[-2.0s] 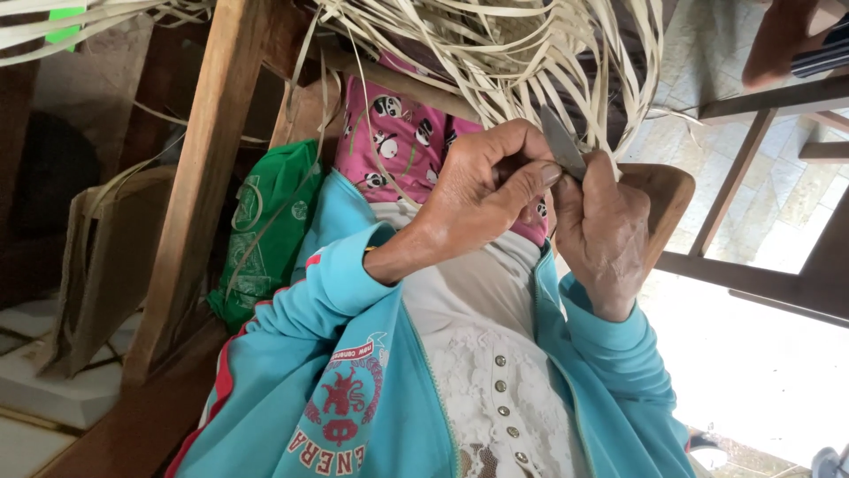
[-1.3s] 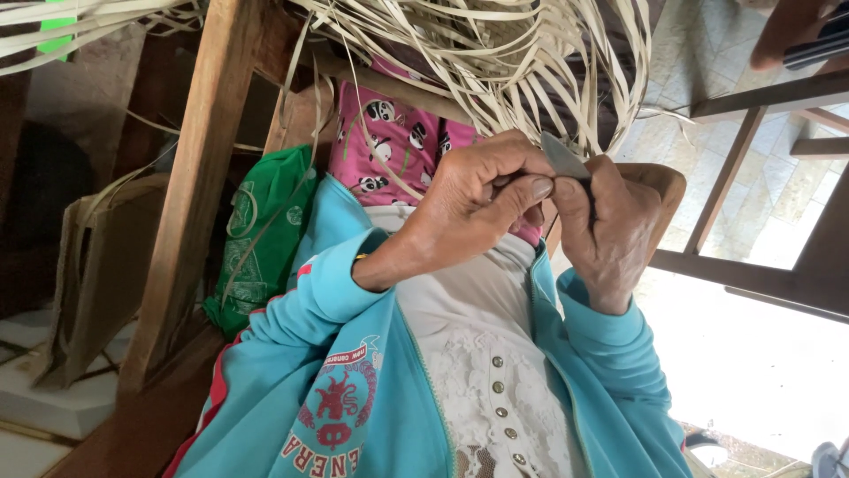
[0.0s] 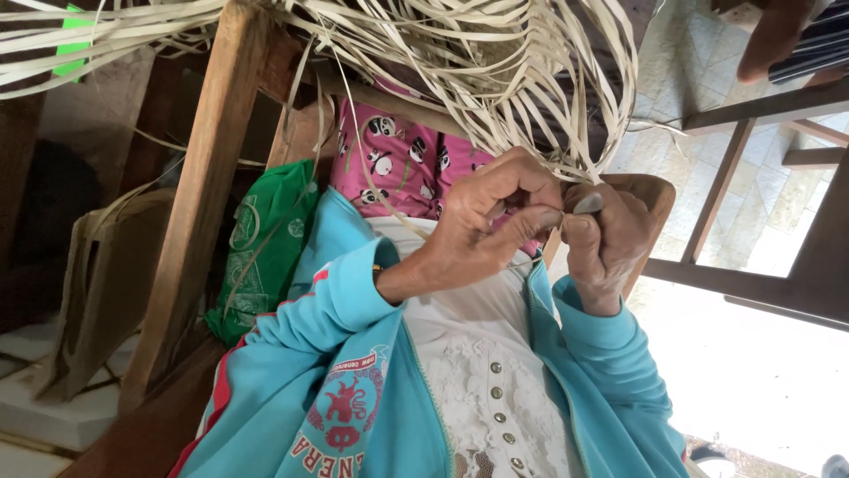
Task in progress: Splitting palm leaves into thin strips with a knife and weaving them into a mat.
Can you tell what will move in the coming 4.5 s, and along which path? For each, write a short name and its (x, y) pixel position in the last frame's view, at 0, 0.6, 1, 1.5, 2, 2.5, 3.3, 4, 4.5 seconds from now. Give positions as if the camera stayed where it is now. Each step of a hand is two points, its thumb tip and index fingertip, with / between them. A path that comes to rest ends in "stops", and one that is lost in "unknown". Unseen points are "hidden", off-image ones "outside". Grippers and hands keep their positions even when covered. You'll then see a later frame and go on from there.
knife with purple handle: (588, 206) (602, 207) (602, 201) (579, 185) (577, 183) (563, 185) (578, 188) stops
long palm leaf strip: (562, 214) (553, 205) (560, 198) (553, 189) (553, 188) (544, 188) (551, 190) stops
left hand: (560, 211)/(565, 199) (553, 199)/(558, 182) (558, 219)/(568, 177) (537, 192)/(551, 169) (537, 190)/(552, 169) (537, 188)/(545, 176) (541, 185)/(550, 176) stops
right hand: (579, 205)/(569, 227) (570, 211)/(559, 210) (554, 206)/(559, 209) (572, 203)/(553, 220) (571, 203)/(553, 217) (563, 205)/(554, 225) (568, 205)/(553, 216) stops

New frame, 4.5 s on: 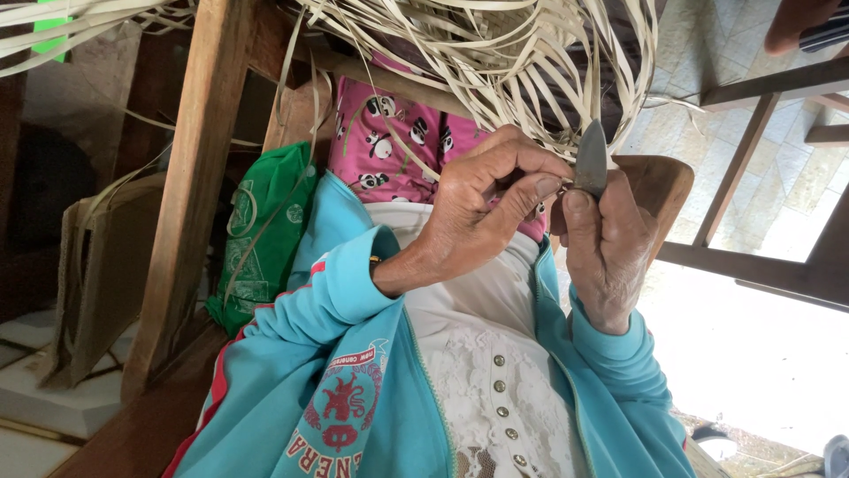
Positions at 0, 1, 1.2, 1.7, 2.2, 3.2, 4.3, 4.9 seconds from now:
knife with purple handle: (590, 175) (580, 174) (574, 172) (561, 174) (614, 187) (588, 182) (581, 179) (572, 182)
long palm leaf strip: (562, 183) (563, 185) (559, 184) (553, 184) (559, 192) (548, 175) (545, 176) (540, 177)
left hand: (553, 175)/(567, 166) (551, 176)/(567, 171) (550, 173)/(563, 171) (546, 175)/(552, 188) (555, 187)/(563, 176) (528, 184)/(532, 183) (528, 184)/(532, 183) (516, 178)/(526, 177)
right hand: (586, 193)/(568, 206) (581, 192)/(570, 205) (579, 189)/(570, 202) (561, 192)/(568, 199) (570, 193)/(565, 193) (561, 182)/(558, 187) (554, 184)/(559, 188) (551, 188)/(567, 208)

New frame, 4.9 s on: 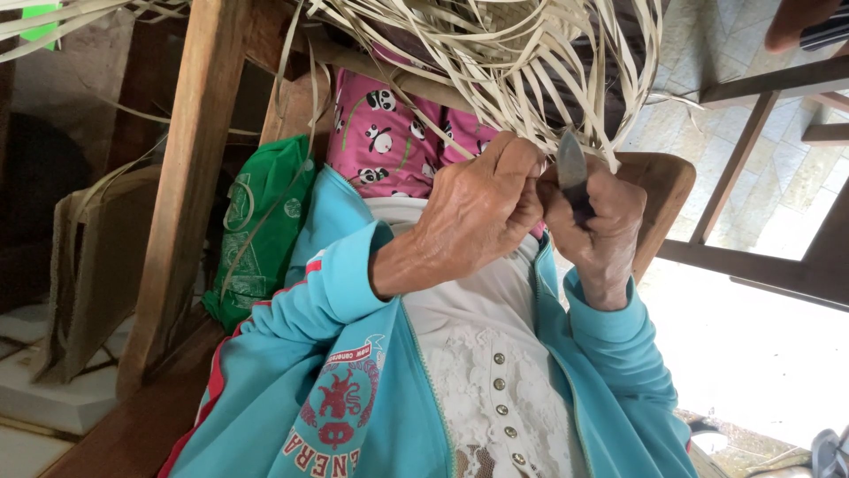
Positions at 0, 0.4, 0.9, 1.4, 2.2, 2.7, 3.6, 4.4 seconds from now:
knife with purple handle: (573, 178) (614, 155) (606, 157) (617, 155) (705, 132) (651, 149) (566, 161) (559, 163)
long palm leaf strip: (541, 173) (552, 173) (555, 176) (565, 177) (540, 149) (578, 168) (543, 106) (536, 109)
left hand: (516, 174)/(527, 172) (514, 190)/(530, 190) (542, 174)/(538, 182) (542, 184)/(541, 195) (45, 49)/outside (562, 175)/(577, 172) (526, 107)/(540, 105) (522, 110)/(534, 114)
right hand: (551, 184)/(567, 204) (574, 169)/(569, 175) (570, 171)/(563, 177) (583, 166)/(580, 173) (675, 133)/(671, 135) (614, 157)/(604, 164) (564, 172)/(554, 197) (559, 175)/(541, 196)

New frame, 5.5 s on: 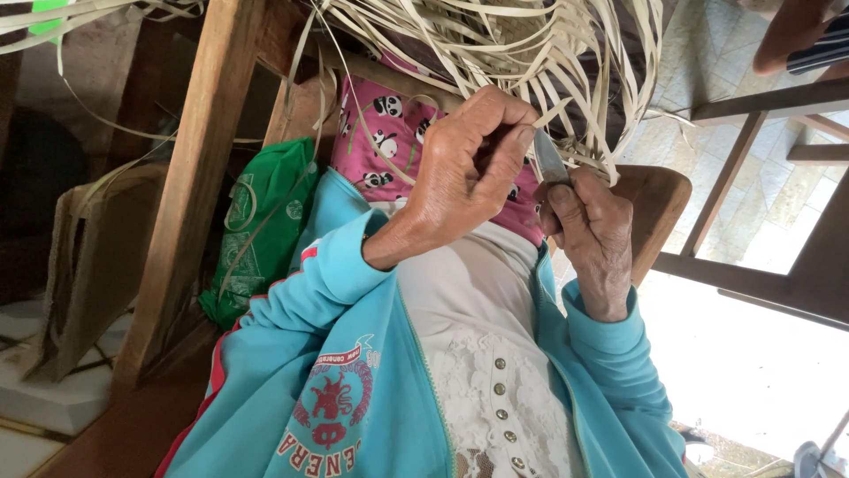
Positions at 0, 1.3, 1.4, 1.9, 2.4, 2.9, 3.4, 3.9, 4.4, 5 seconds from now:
knife with purple handle: (556, 173) (556, 177) (555, 178) (715, 158) (617, 179) (600, 181) (605, 175) (654, 165) (702, 159) (744, 182)
long palm leaf strip: (537, 125) (540, 138) (542, 139) (556, 208) (561, 197) (558, 207) (568, 195) (564, 202) (543, 191) (521, 159)
left hand: (525, 125)/(525, 141) (530, 140)/(524, 163) (532, 141)/(525, 164) (537, 211)/(540, 231) (549, 199)/(551, 213) (550, 198)/(566, 180) (560, 218)/(576, 212) (533, 235)/(547, 235) (465, 224)/(474, 228) (362, 173)/(370, 181)
right hand: (555, 185)/(549, 212) (557, 188)/(544, 208) (555, 190)/(544, 210) (731, 153)/(704, 159) (587, 185)/(572, 186) (577, 193)/(563, 197) (587, 183)/(577, 178) (626, 168)/(615, 173) (679, 157)/(680, 172) (776, 155)/(756, 193)

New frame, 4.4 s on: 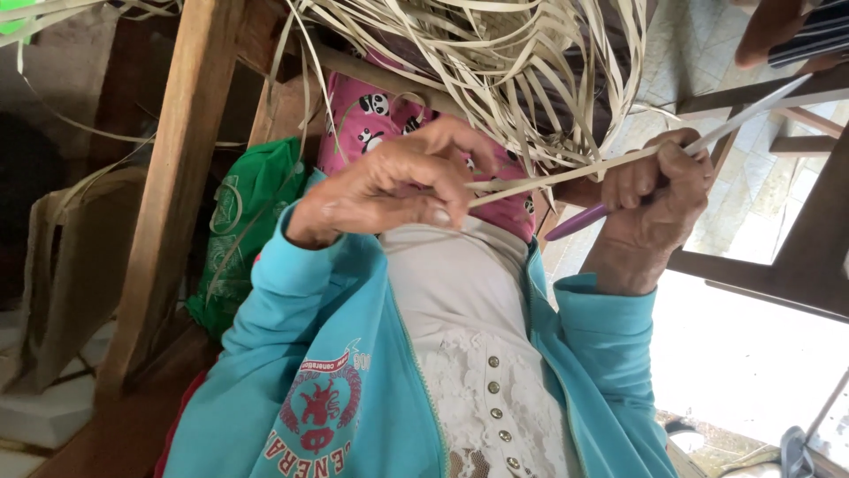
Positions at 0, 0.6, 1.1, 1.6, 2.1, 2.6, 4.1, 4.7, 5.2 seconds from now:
knife with purple handle: (687, 150) (730, 172) (797, 186) (748, 150) (669, 93) outside outside outside (579, 37)
long palm leaf strip: (531, 185) (508, 153) (478, 129) outside (468, 41) outside outside outside outside
left hand: (453, 219)/(461, 224) (348, 170)/(356, 178) (241, 107)/(237, 105) (248, 16)/outside (449, 36)/(455, 41) outside/(508, 11) outside outside outside
right hand: (665, 148)/(666, 163) (759, 145)/(741, 182) (793, 168)/(791, 190) (841, 127)/(836, 127) (497, 60)/(488, 95) outside/(520, 29) outside (472, 68)/(473, 92) outside

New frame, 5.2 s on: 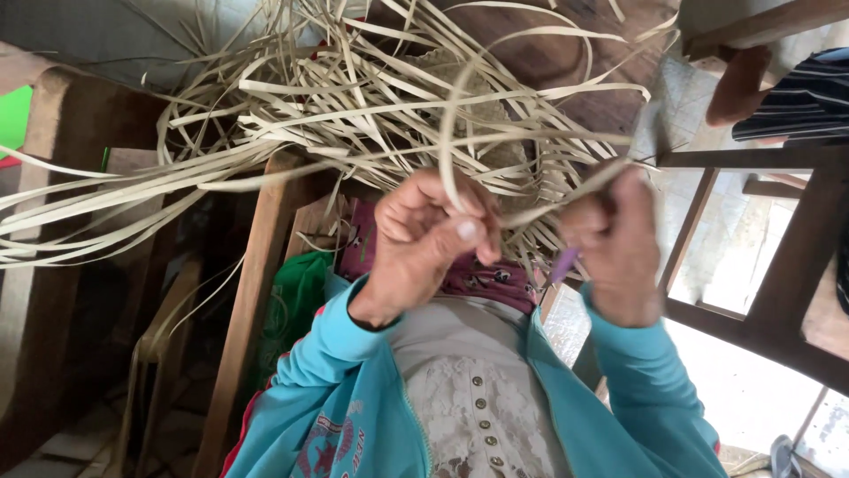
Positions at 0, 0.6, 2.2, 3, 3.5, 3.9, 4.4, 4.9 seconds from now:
knife with purple handle: (573, 252) (467, 282) hidden (453, 262) (453, 262) (453, 262) hidden hidden
long palm leaf strip: (511, 219) (446, 177) (533, 210) (511, 156) (498, 147) (525, 138) (559, 127) (550, 134)
left hand: (475, 225)/(477, 211) (419, 179)/(428, 177) (371, 286)/(358, 295) (180, 239)/(221, 267) (121, 219)/(142, 237) (205, 265)/(251, 267) (546, 138)/(542, 142) (530, 157)/(532, 158)
right hand: (609, 189)/(582, 203) (476, 294)/(475, 295) outside (774, 79)/(750, 84) (805, 95)/(787, 86) outside (562, 131)/(566, 128) (580, 135)/(565, 124)

